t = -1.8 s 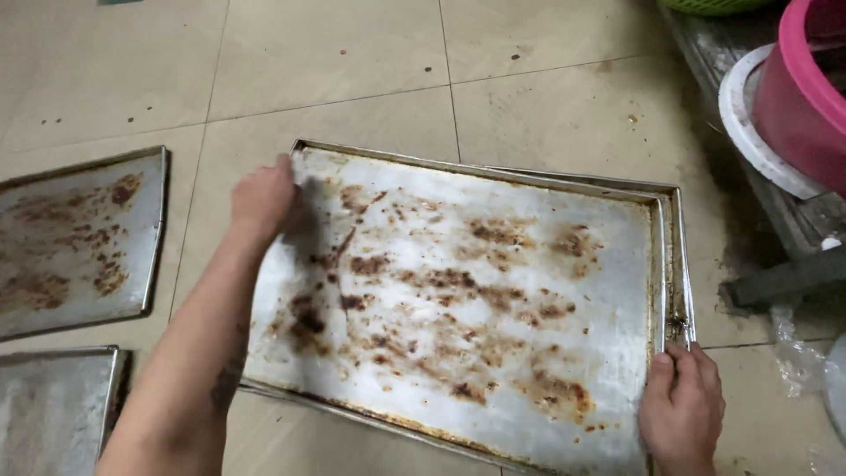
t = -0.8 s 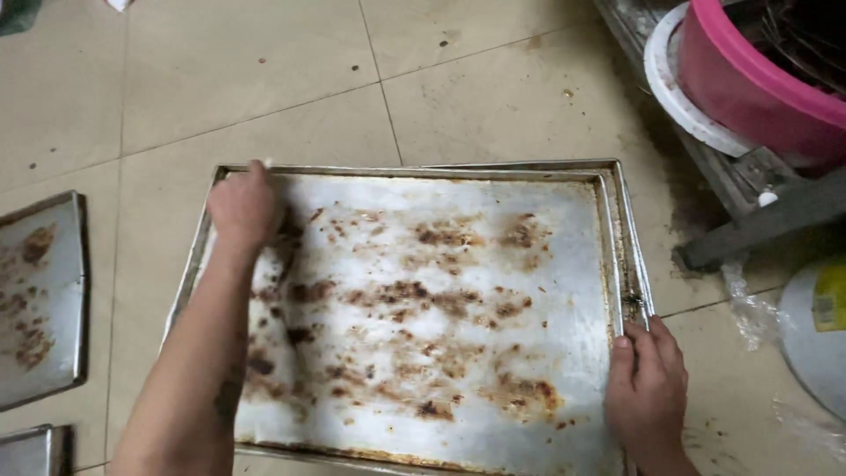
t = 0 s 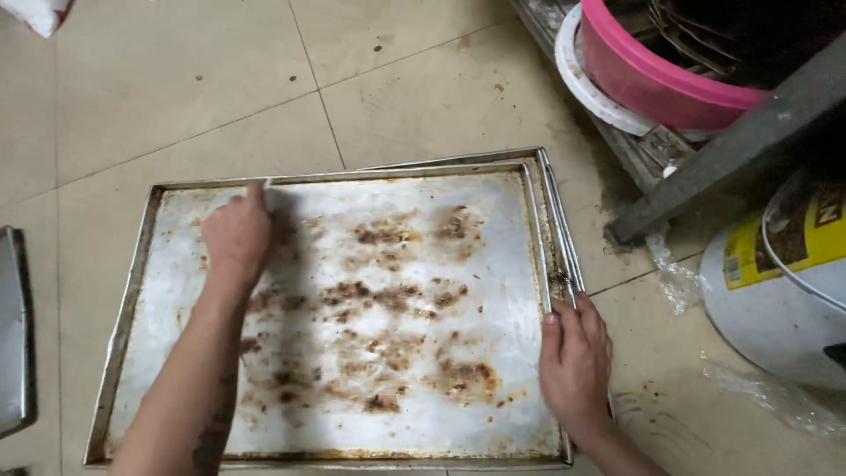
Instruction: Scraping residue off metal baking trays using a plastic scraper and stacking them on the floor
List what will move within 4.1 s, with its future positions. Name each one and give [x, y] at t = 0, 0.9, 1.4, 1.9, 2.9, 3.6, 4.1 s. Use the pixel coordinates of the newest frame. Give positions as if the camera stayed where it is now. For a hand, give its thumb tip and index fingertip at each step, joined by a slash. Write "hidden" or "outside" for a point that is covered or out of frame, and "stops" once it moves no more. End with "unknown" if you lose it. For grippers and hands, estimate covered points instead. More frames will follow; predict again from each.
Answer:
white plastic scraper: [270, 196] [496, 359] [521, 356] [487, 184] [490, 327] [275, 356] [339, 360]
stained metal baking tray: [337, 311] [377, 340] [357, 346] [385, 325] [353, 344] [339, 359] [343, 368]
left hand: [256, 201]/[253, 193] [481, 365]/[494, 346] [494, 359]/[516, 344] [497, 176]/[485, 145] [509, 334]/[511, 289] [281, 351]/[249, 316] [341, 352]/[317, 324]
right hand: [548, 322]/[554, 305] [568, 318]/[552, 308] [554, 322]/[549, 310] [548, 322]/[544, 310] stops

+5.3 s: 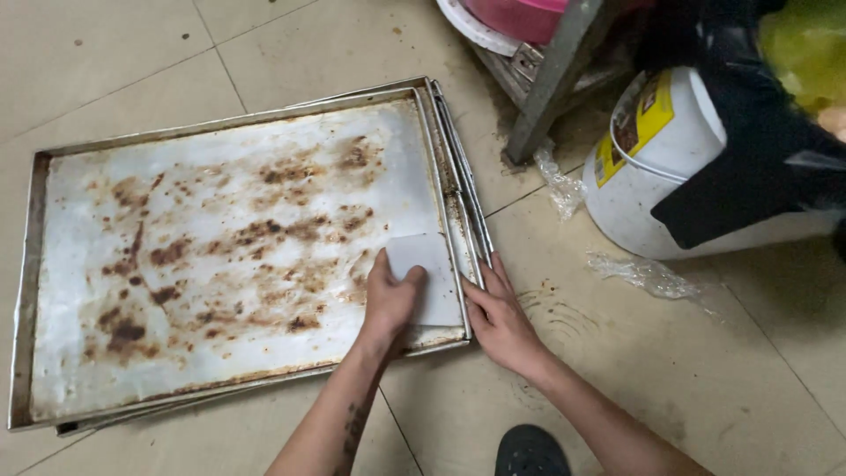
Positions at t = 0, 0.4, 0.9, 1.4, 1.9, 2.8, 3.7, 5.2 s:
white plastic scraper: [423, 279] [552, 166] outside [806, 188] [831, 2] [234, 276] outside outside
stained metal baking tray: [238, 249] [413, 180] [413, 180] [413, 180] [413, 180] [271, 253] outside outside
left hand: [428, 275]/[401, 250] [528, 174]/[525, 134] [823, 64]/outside [752, 204]/[832, 198] outside [248, 272]/[206, 246] outside outside
right hand: [472, 307]/[454, 279] [648, 264]/[639, 232] outside outside [763, 292]/[753, 273] [473, 269]/[482, 255] [14, 194]/[37, 215] [371, 260]/[366, 211]

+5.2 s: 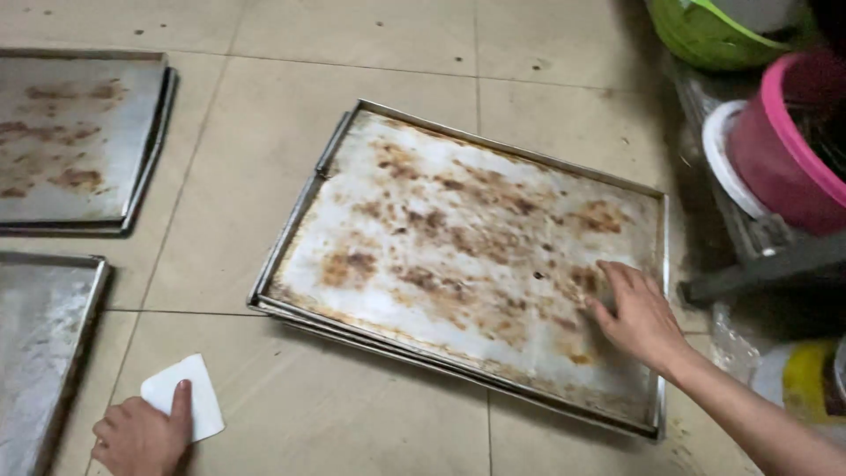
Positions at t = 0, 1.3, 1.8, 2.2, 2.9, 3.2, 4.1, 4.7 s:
white plastic scraper: [184, 399] [444, 280] [472, 236] [444, 196] [487, 215] [491, 196] [471, 210] [501, 218]
stained metal baking tray with notched rims: [469, 258] [490, 249] [494, 256] [493, 261] [484, 256] [483, 250] stops
left hand: [185, 380]/[134, 410] [441, 291]/[439, 252] [469, 254]/[470, 221] [435, 215]/[444, 179] [482, 219]/[492, 182] [494, 201]/[499, 167] [477, 216]/[473, 192] [504, 226]/[497, 203]
right hand: [592, 301]/[603, 260] [675, 338]/[688, 324] [678, 335]/[672, 337] [671, 343]/[671, 340] [670, 344]/[673, 335] [674, 337]/[669, 336] [670, 335]/[663, 334] [668, 335]/[662, 332]

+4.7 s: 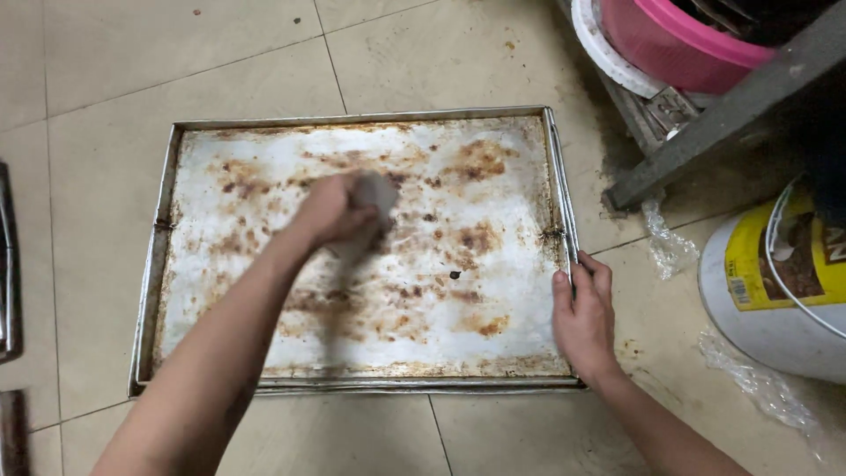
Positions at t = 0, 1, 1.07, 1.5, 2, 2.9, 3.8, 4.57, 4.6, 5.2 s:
white plastic scraper: [369, 208] [415, 300] [350, 288] [363, 285] [192, 187] [319, 155] [379, 246] [346, 325] [367, 327] [521, 314]
stained metal baking tray with notched rims: [360, 246] [335, 273] [340, 275] [336, 267] [344, 241] [349, 228] [357, 291] [355, 291] [352, 288] [358, 283]
left hand: [373, 215]/[362, 193] [410, 291]/[400, 277] [343, 275]/[325, 259] [353, 280]/[342, 271] [175, 183]/[162, 177] [302, 148]/[297, 141] [360, 265]/[363, 255] [359, 329]/[322, 295] [382, 331]/[342, 292] [530, 328]/[507, 299]
right hand: [559, 274]/[559, 269] [555, 278]/[562, 268] [558, 278]/[565, 269] [557, 277]/[566, 272] [560, 277]/[567, 271] [551, 280]/[557, 270] [567, 282]/[565, 282] [553, 316]/[542, 283] [554, 315]/[544, 284] [546, 312]/[537, 296]

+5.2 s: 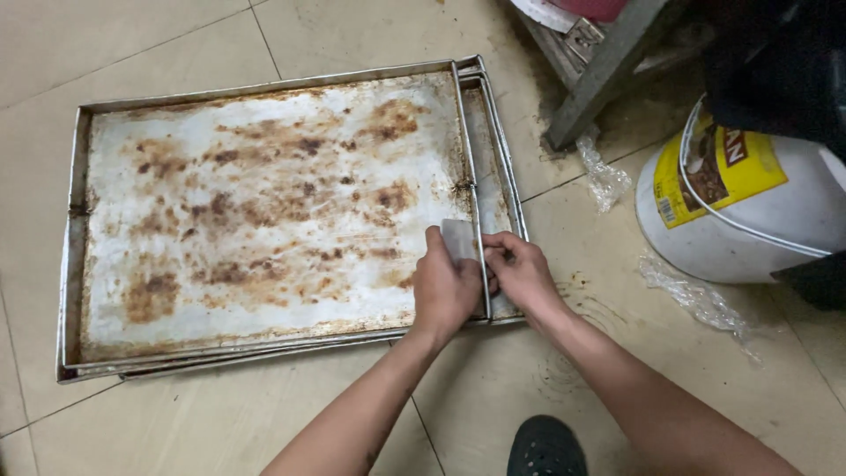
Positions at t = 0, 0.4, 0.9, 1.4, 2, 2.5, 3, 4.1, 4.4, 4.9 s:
white plastic scraper: [460, 254] [442, 255] [658, 58] outside [193, 207] [11, 400] outside [83, 458] [74, 461] outside
stained metal baking tray with notched rims: [275, 214] [277, 214] [302, 190] [302, 190] [282, 249] [239, 268] [89, 227] outside stops
speckled stained metal baking tray: hidden hidden hidden hidden hidden hidden [337, 308] [337, 308] [337, 308] [265, 240]
left hand: [467, 265]/[447, 242] [448, 255]/[435, 234] [628, 55]/[633, 23] outside [189, 232]/[164, 206] outside/[1, 409] outside [68, 450]/outside [59, 448]/outside outside
right hand: [488, 253]/[479, 240] [492, 246]/[480, 234] [507, 245]/[491, 235] [557, 233]/[534, 218] [445, 258]/[463, 251] [484, 257]/[494, 247] [377, 146]/[395, 172] outside [82, 240]/[110, 232] [453, 259]/[460, 244]

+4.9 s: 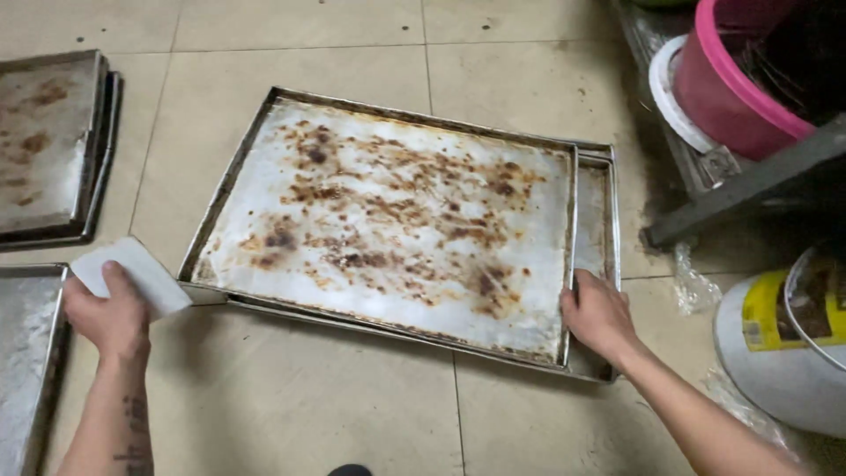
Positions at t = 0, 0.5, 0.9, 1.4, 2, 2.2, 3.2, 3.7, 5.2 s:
white plastic scraper: [135, 279] [182, 235] [234, 242] [392, 283] [268, 215] [327, 236] [412, 208] [340, 150] [537, 191]
speckled stained metal baking tray: [397, 218] [432, 232] [445, 243] [445, 236] [448, 237] [439, 237] [436, 248] [454, 248] [433, 253]
left hand: [108, 264]/[96, 269] [166, 226]/[152, 208] [234, 241]/[214, 219] [395, 289]/[387, 255] [273, 218]/[252, 189] [332, 231]/[317, 205] [407, 188]/[410, 186] [339, 164]/[330, 134] [538, 195]/[534, 169]
right hand: [567, 295]/[575, 285] [603, 300]/[612, 291] [611, 284]/[620, 281] [618, 287]/[626, 279] [630, 287]/[625, 282] [625, 290]/[621, 281] [623, 294]/[620, 286] [625, 295]/[625, 286] [615, 299]/[617, 293]

